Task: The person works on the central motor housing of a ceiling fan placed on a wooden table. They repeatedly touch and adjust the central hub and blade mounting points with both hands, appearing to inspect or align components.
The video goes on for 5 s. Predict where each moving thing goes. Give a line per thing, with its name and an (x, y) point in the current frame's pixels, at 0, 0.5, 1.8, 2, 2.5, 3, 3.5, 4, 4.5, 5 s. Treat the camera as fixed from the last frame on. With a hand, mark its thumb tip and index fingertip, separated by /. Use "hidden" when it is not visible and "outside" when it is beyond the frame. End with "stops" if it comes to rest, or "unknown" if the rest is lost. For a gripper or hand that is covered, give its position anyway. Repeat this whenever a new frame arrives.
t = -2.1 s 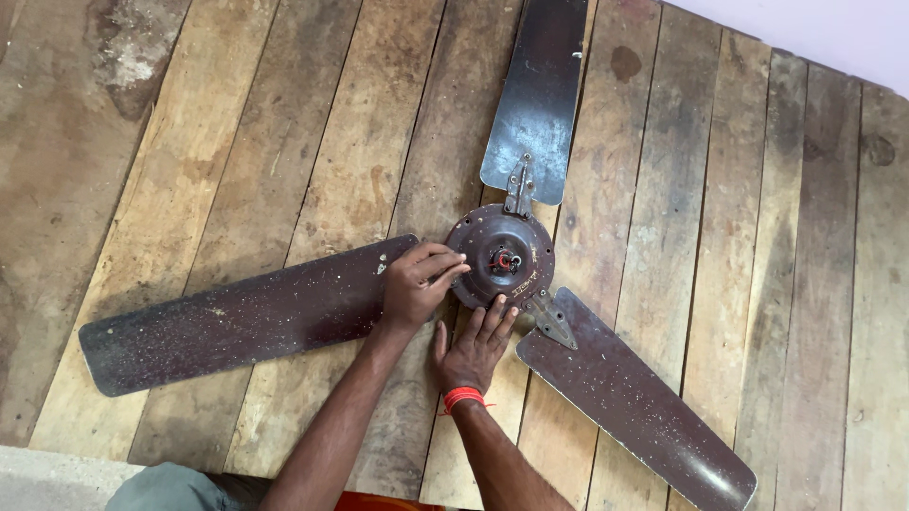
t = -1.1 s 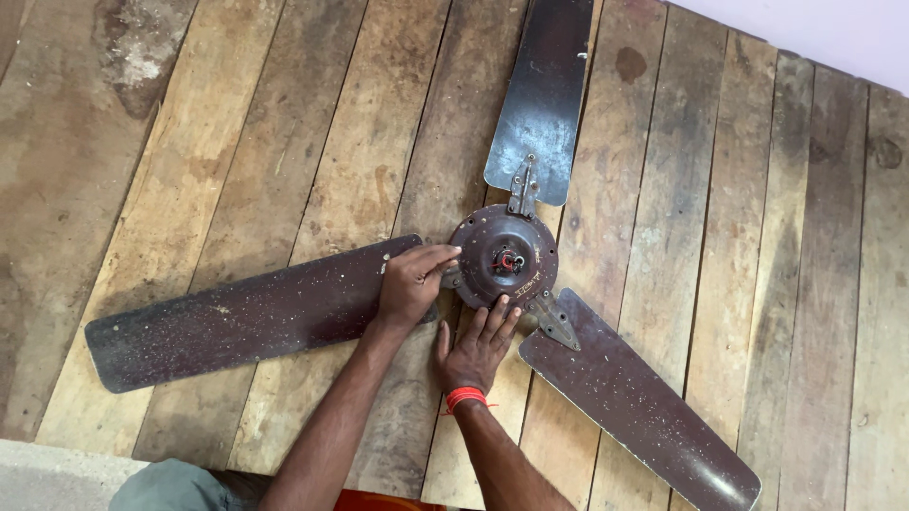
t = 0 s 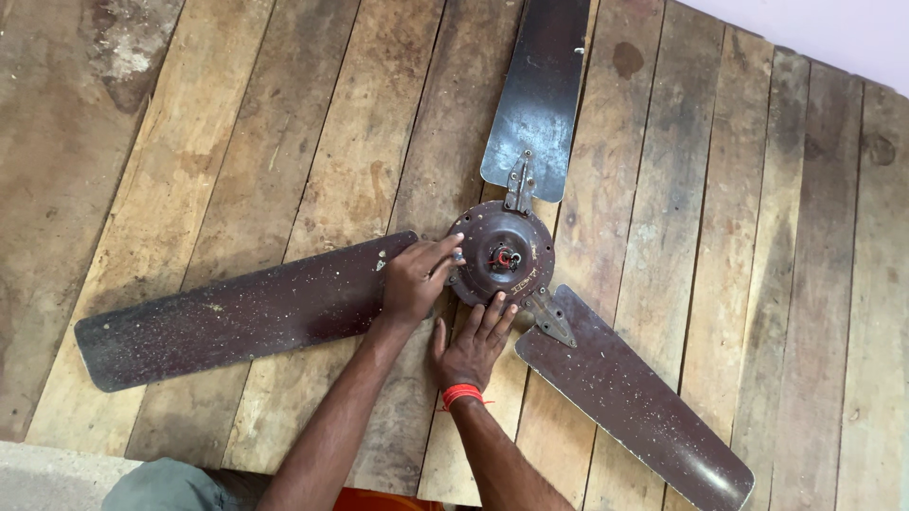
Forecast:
small screwdriver: (456, 254) (458, 260) (447, 257) (447, 257) (459, 265) (453, 261) (447, 241) (476, 257) (487, 263) (491, 269)
left hand: (459, 262)/(459, 240) (457, 264)/(465, 246) (445, 254)/(450, 240) (447, 254)/(451, 239) (458, 264)/(459, 241) (447, 264)/(458, 252) (451, 250)/(455, 238) (489, 261)/(483, 248) (496, 266)/(493, 252) (492, 269)/(507, 254)

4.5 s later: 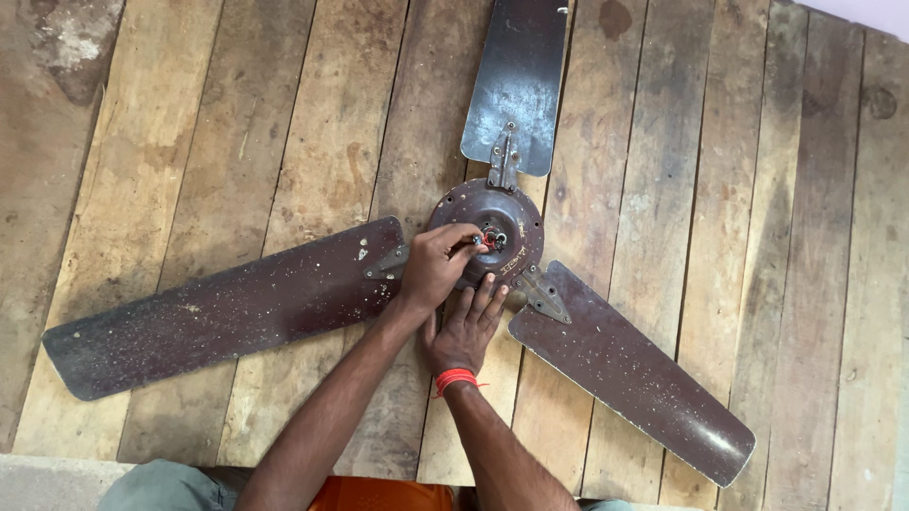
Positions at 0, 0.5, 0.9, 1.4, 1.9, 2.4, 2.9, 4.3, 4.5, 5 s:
small screwdriver: (473, 243) (477, 249) (480, 246) (479, 240) (477, 241) (477, 243) (476, 249) (419, 241) (419, 243) (431, 248)
left hand: (482, 245)/(479, 231) (478, 248)/(493, 233) (475, 247)/(489, 227) (476, 245)/(485, 224) (476, 243)/(486, 227) (480, 244)/(490, 230) (492, 249)/(491, 234) (424, 237)/(427, 219) (424, 239)/(427, 222) (438, 249)/(441, 233)

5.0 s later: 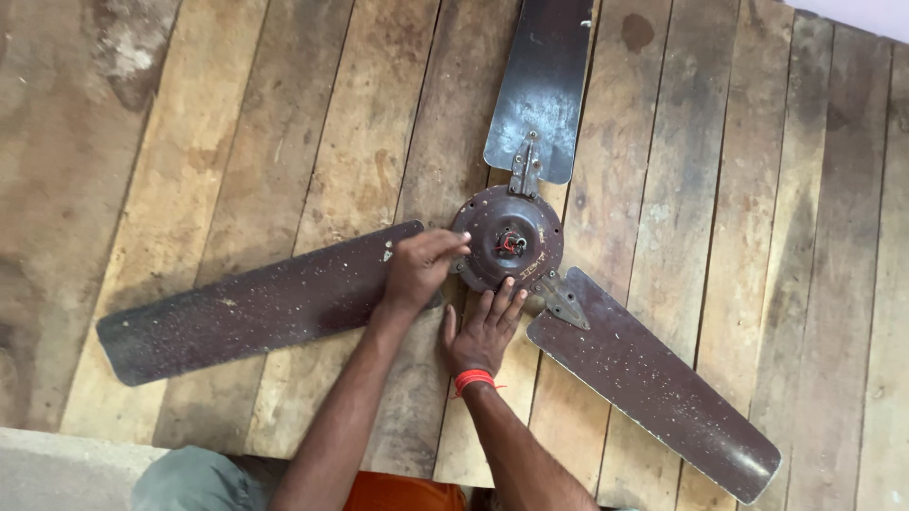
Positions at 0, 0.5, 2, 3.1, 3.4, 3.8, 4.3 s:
small screwdriver: (457, 248) (448, 247) (449, 238) (447, 228) (457, 232) (457, 240) (460, 243)
left hand: (464, 250)/(467, 234) (463, 247)/(461, 235) (461, 240)/(457, 229) (458, 233)/(456, 214) (464, 236)/(464, 215) (469, 246)/(461, 228) (464, 249)/(464, 235)

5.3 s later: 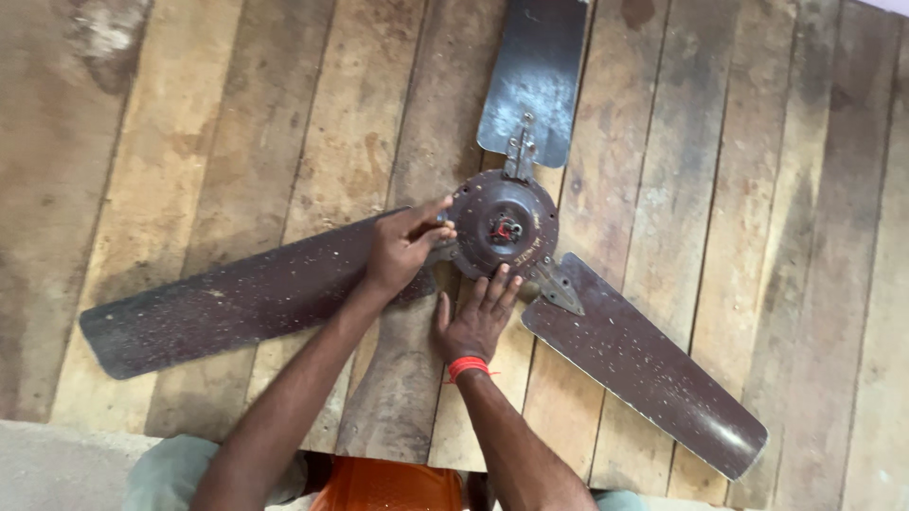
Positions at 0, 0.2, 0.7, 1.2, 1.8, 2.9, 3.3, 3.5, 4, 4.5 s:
small screwdriver: (440, 220) (447, 248) (444, 248) (444, 246) (450, 257) (473, 252) (476, 251) (479, 250) (453, 246) (453, 238)
left hand: (449, 233)/(449, 204) (458, 249)/(454, 230) (461, 251)/(447, 238) (456, 248)/(445, 235) (460, 257)/(457, 243) (459, 259)/(465, 245) (457, 274)/(449, 256) (478, 268)/(467, 243) (457, 251)/(452, 239) (456, 243)/(452, 230)

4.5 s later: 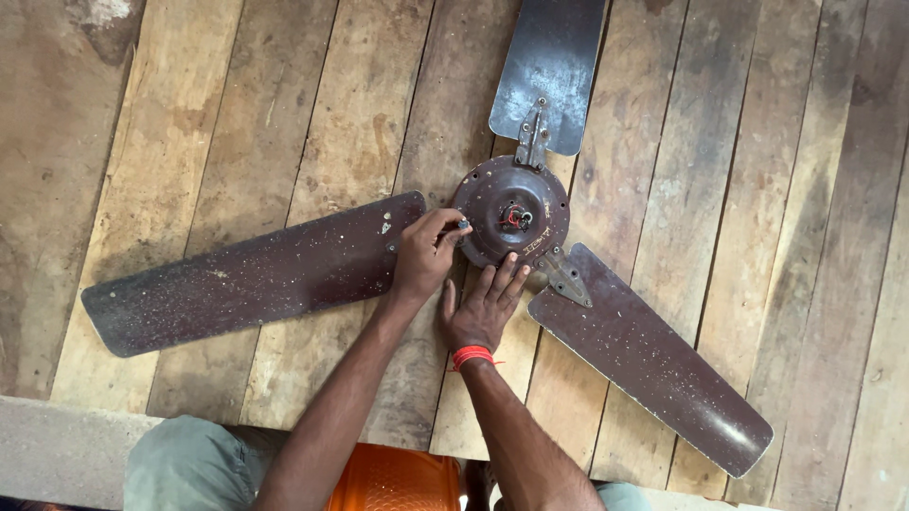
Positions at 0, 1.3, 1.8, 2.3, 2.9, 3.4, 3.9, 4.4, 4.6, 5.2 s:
small screwdriver: (460, 224) (459, 237) (463, 271) (490, 298) (575, 326) (586, 159) (587, 133) (582, 127) (580, 124) (576, 116)
left hand: (464, 229)/(460, 216) (462, 241)/(465, 226) (465, 270)/(468, 257) (493, 306)/(496, 288) (553, 224)/(511, 145) (563, 196)/(525, 129) (552, 173)/(533, 128) stops
right hand: (450, 283)/(494, 263) (455, 282)/(498, 263) (457, 287)/(498, 260) (490, 304)/(488, 296) (563, 318)/(557, 319) (571, 156)/(583, 145) (574, 130)/(583, 129) (569, 128)/(581, 123) (567, 126)/(578, 120) (572, 124)/(586, 103)

